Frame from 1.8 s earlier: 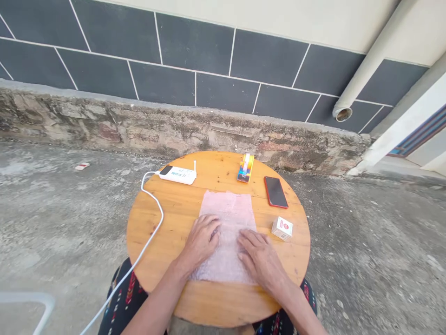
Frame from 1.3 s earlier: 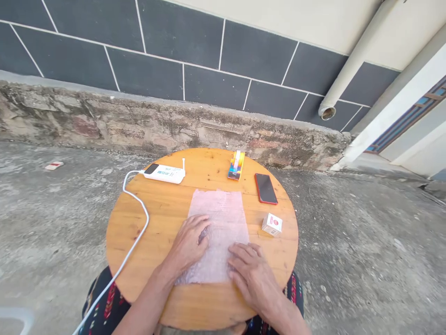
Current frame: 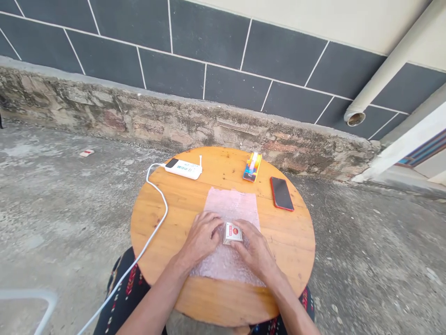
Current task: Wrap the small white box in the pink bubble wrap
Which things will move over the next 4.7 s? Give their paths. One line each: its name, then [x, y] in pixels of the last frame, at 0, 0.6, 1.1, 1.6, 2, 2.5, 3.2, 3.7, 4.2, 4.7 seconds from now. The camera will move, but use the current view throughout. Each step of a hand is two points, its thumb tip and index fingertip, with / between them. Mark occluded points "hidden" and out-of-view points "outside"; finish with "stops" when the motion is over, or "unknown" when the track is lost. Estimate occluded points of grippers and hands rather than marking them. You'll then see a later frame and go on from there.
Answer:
left hand: [214, 232]/[227, 225] [214, 233]/[227, 225] [214, 233]/[228, 225] [214, 233]/[227, 225] [214, 232]/[227, 224] [215, 232]/[226, 228] [217, 260]/[227, 258] [215, 273]/[219, 279] [215, 268]/[218, 277] [223, 272]/[228, 251]
right hand: [237, 241]/[231, 224] [236, 243]/[230, 225] [236, 240]/[230, 224] [235, 236]/[231, 221] [237, 240]/[238, 218] [240, 239]/[240, 221] [259, 232]/[257, 219] [259, 233]/[255, 221] [244, 271]/[242, 251] [257, 255]/[249, 251]

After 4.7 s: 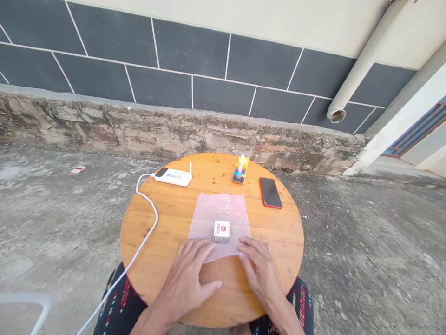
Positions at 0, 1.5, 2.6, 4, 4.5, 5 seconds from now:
pink bubble wrap sheet: [221, 230] [223, 235] [222, 231] [221, 220] stops
left hand: [212, 274]/[216, 252] [199, 268]/[207, 268] [204, 258]/[207, 262] [204, 224]/[205, 218] [219, 237]/[232, 230] [220, 232]/[227, 227]
right hand: [245, 254]/[237, 251] [228, 239]/[220, 220] [240, 273]/[236, 248] [246, 227]/[251, 238] [246, 227]/[252, 238] [247, 227]/[248, 235]

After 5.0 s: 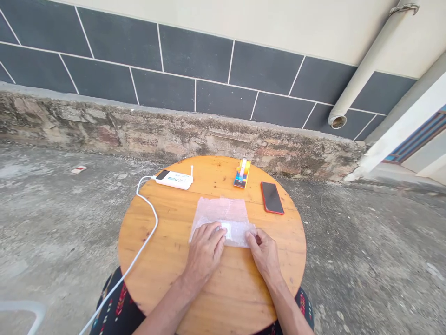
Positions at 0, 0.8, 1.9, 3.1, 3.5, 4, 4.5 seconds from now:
left hand: [221, 238]/[227, 233] [219, 238]/[227, 234] [177, 266]/[182, 258] [188, 240]/[186, 230] [199, 237]/[197, 235] [201, 237]/[194, 247] [207, 227]/[204, 237]
right hand: [248, 233]/[249, 241] [231, 230]/[223, 228] [230, 234]/[221, 233] stops

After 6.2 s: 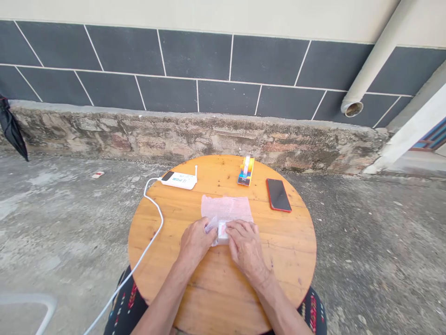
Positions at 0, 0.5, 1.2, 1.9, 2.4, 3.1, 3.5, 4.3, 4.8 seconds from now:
left hand: [212, 229]/[210, 235] [210, 230]/[210, 232] [213, 230]/[216, 233] [219, 227]/[214, 215] [215, 224]/[210, 226] [218, 223]/[215, 214] [223, 226]/[221, 218] [222, 238]/[228, 237] [223, 242]/[233, 239]
right hand: [232, 234]/[223, 231] [231, 235]/[223, 232] [232, 235]/[223, 232] [231, 234]/[223, 232] [231, 234]/[223, 232] [231, 235]/[223, 233] [231, 235]/[223, 233] [234, 235]/[226, 235] [236, 238]/[229, 221]

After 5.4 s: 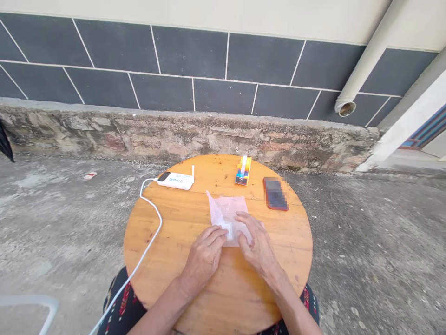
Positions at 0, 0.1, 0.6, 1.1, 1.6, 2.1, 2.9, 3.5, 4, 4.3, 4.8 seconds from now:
pink bubble wrap sheet: [229, 221] [229, 222] [227, 222] [229, 221] [228, 222] [228, 221] [224, 221] stops
left hand: [218, 242]/[232, 239] [218, 242]/[231, 239] [217, 243]/[229, 240] [217, 242]/[228, 241] [218, 242]/[229, 242] [218, 242]/[228, 241] [219, 242]/[229, 242] [220, 241]/[230, 243] [216, 244]/[228, 244] [216, 240]/[219, 236] [217, 239]/[224, 236]
right hand: [244, 234]/[235, 220] [253, 234]/[244, 225] [240, 246]/[231, 239] [260, 242]/[261, 234] [243, 234]/[250, 221] [241, 234]/[249, 219] [238, 234]/[241, 215] [232, 239]/[233, 218] [235, 243]/[228, 221] [229, 243]/[224, 221] [237, 244]/[234, 224]

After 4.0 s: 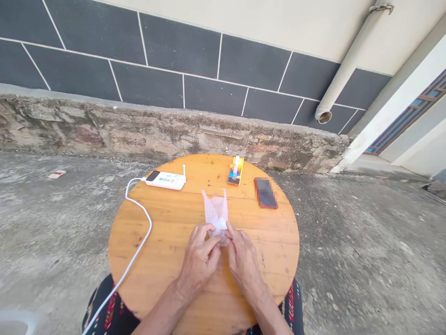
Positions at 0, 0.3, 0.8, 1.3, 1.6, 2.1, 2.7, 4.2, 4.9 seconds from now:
pink bubble wrap sheet: [217, 220] [216, 220] [218, 220] [219, 223] [218, 234] [220, 237] [220, 237] [220, 238] [216, 255]
left hand: [213, 243]/[225, 243] [213, 240]/[216, 236] [214, 239]/[221, 235] [218, 243]/[222, 243] [219, 257]/[222, 260] [217, 254]/[221, 259] [215, 255]/[221, 258] [216, 253]/[220, 258] [216, 253]/[213, 265]
right hand: [232, 241]/[225, 221] [225, 242]/[221, 221] [233, 243]/[230, 223] [227, 244]/[226, 235] [230, 258]/[227, 249] [232, 249]/[225, 238] [229, 246]/[219, 239] [229, 267]/[219, 247] [222, 269]/[215, 263]

